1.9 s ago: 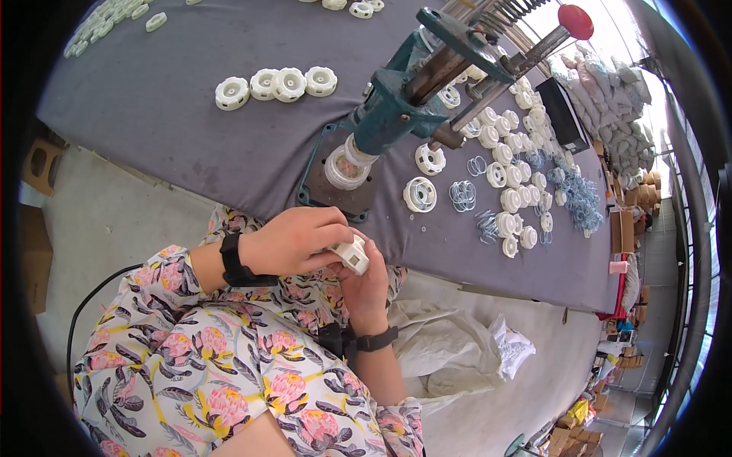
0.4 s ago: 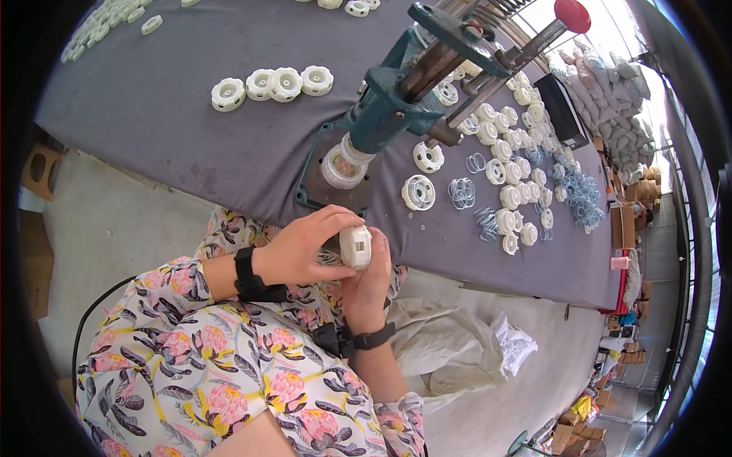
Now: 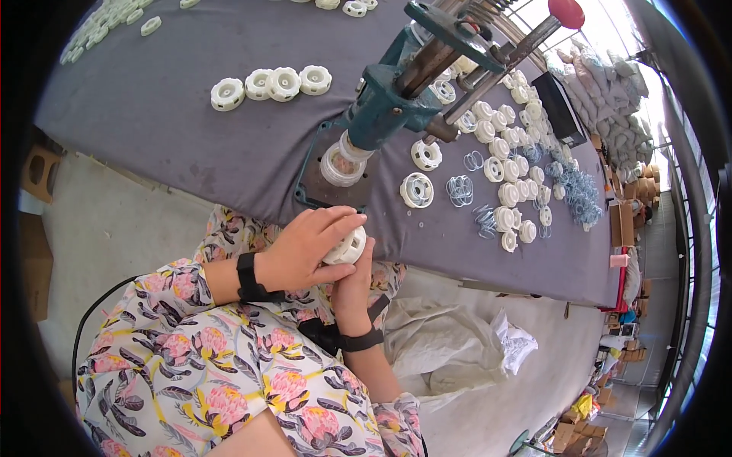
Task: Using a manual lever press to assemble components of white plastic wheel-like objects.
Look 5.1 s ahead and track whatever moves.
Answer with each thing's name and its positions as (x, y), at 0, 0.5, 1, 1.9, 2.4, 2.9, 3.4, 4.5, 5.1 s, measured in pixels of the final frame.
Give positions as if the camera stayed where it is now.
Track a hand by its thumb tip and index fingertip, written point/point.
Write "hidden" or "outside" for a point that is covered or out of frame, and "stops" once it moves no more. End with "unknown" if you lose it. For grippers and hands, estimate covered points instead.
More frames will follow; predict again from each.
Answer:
white plastic wheel assembly: (347, 246) (345, 242) (350, 243) (349, 246) (345, 246) (339, 251) (360, 249) (359, 256) (363, 249)
left hand: (350, 272)/(361, 218) (350, 255)/(352, 217) (349, 258)/(353, 224) (343, 243)/(349, 232) (355, 258)/(358, 232) (349, 267)/(351, 240) (346, 270)/(365, 214) (355, 265)/(363, 229) (359, 266)/(373, 226)
right hand: (372, 241)/(345, 229) (366, 241)/(346, 241) (377, 233)/(365, 229) (368, 246)/(360, 254) (354, 248)/(356, 257) (350, 250)/(351, 259) (388, 246)/(368, 224) (385, 257)/(375, 233) (390, 241)/(373, 220)

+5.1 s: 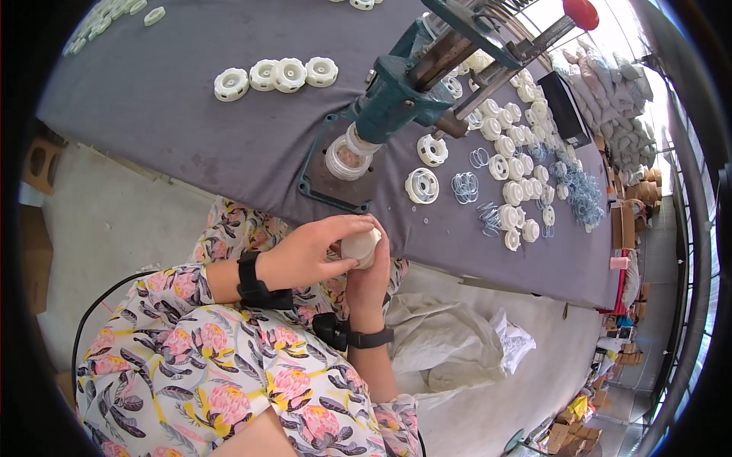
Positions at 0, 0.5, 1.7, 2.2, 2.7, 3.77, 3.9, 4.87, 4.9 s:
white plastic wheel assembly: (360, 247) (358, 254) (362, 260) (387, 236) (392, 236) (373, 251) (371, 244) (359, 265) (359, 269)
left hand: (356, 265)/(371, 223) (352, 276)/(352, 242) (344, 266)/(367, 238) (362, 243)/(382, 231) (370, 244)/(376, 227) (364, 242)/(362, 245) (362, 238)/(360, 239) (365, 282)/(376, 241) (365, 286)/(378, 246)
right hand: (388, 239)/(371, 217) (387, 245)/(367, 229) (356, 267)/(377, 242) (375, 253)/(392, 237) (380, 249)/(411, 225) (367, 258)/(393, 235) (370, 250)/(394, 227) (395, 242)/(369, 240) (395, 241)/(370, 242)

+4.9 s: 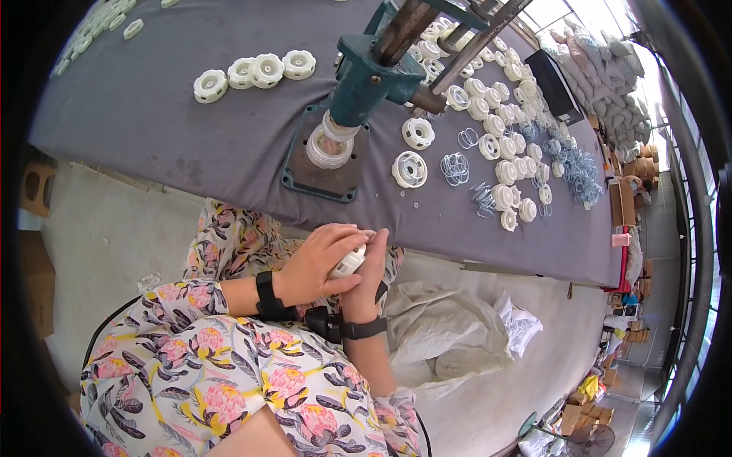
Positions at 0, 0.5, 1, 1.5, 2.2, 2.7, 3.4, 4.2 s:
white plastic wheel assembly: (348, 262) (352, 273) (351, 256) (356, 262) (345, 242) (346, 256) (354, 266) (347, 270)
left hand: (355, 278)/(364, 236) (354, 293)/(368, 253) (353, 277)/(361, 236) (349, 281)/(361, 245) (334, 248)/(345, 214) (331, 267)/(347, 239) (333, 280)/(344, 275) (331, 289)/(341, 271)
right hand: (383, 231)/(358, 233) (389, 234)/(369, 251) (391, 233)/(362, 241) (393, 234)/(373, 249) (350, 263)/(367, 229) (348, 272)/(368, 249) (352, 278)/(370, 267) (349, 279)/(364, 264)

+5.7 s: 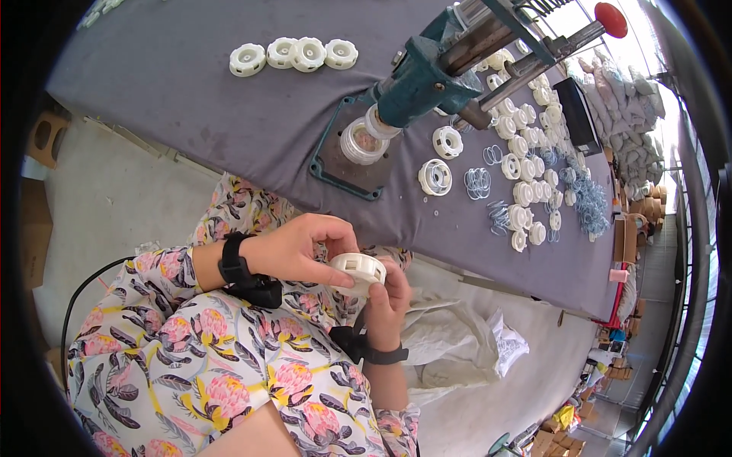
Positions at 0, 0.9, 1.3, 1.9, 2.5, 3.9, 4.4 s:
white plastic wheel assembly: (357, 274) (363, 269) (373, 267) (365, 262) (357, 267) (352, 258) (352, 256)
left hand: (345, 285)/(344, 266) (352, 288)/(360, 261) (352, 285)/(368, 240) (348, 288)/(367, 255) (351, 288)/(353, 268) (358, 256)/(364, 234) (356, 234)/(371, 237)
right hand: (371, 284)/(366, 268) (392, 269)/(369, 253) (397, 259)/(372, 243) (388, 255)/(367, 233) (383, 252)/(354, 233) (365, 252)/(356, 258) (379, 251)/(360, 255)

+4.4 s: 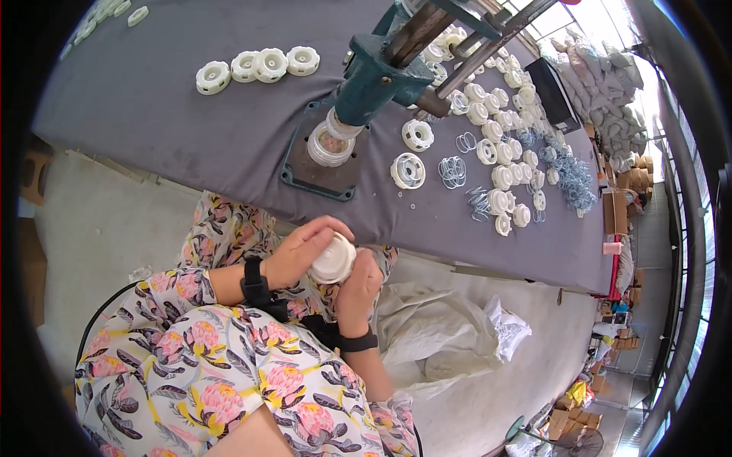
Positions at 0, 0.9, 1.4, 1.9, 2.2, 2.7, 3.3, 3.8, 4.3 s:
white plastic wheel assembly: (332, 258) (346, 248) (345, 255) (351, 255) (358, 252) (350, 253) (367, 253) (356, 253) (343, 242)
left hand: (332, 236)/(347, 237) (336, 271)/(349, 230) (336, 277)/(339, 240) (345, 277)/(342, 243) (354, 282)/(349, 241) (349, 284)/(355, 236) (343, 260)/(353, 242) (348, 240)/(362, 235) (329, 211)/(361, 233)
right hand: (357, 251)/(340, 256) (375, 238)/(360, 216) (379, 246)/(352, 229) (379, 240)/(347, 229) (391, 246)/(360, 228) (376, 241)/(350, 224) (403, 256)/(382, 222) (390, 260)/(364, 231) (320, 258)/(365, 216)

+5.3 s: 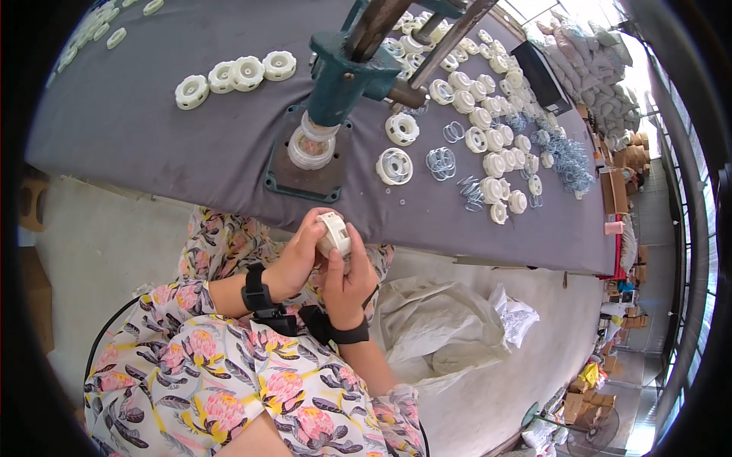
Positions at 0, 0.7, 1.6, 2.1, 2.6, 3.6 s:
white plastic wheel assembly: (333, 234) (334, 239) (327, 243) (329, 232) (353, 203) (323, 227)
left hand: (321, 222)/(339, 219) (324, 265)/(331, 224) (327, 269)/(315, 231) (330, 244)/(322, 227) (320, 252)/(311, 239) (326, 246)/(309, 223)
right hand: (330, 249)/(348, 227) (344, 243)/(349, 225) (324, 222)/(313, 212) (350, 227)/(312, 220) (331, 220)/(326, 224) (332, 222)/(318, 215)

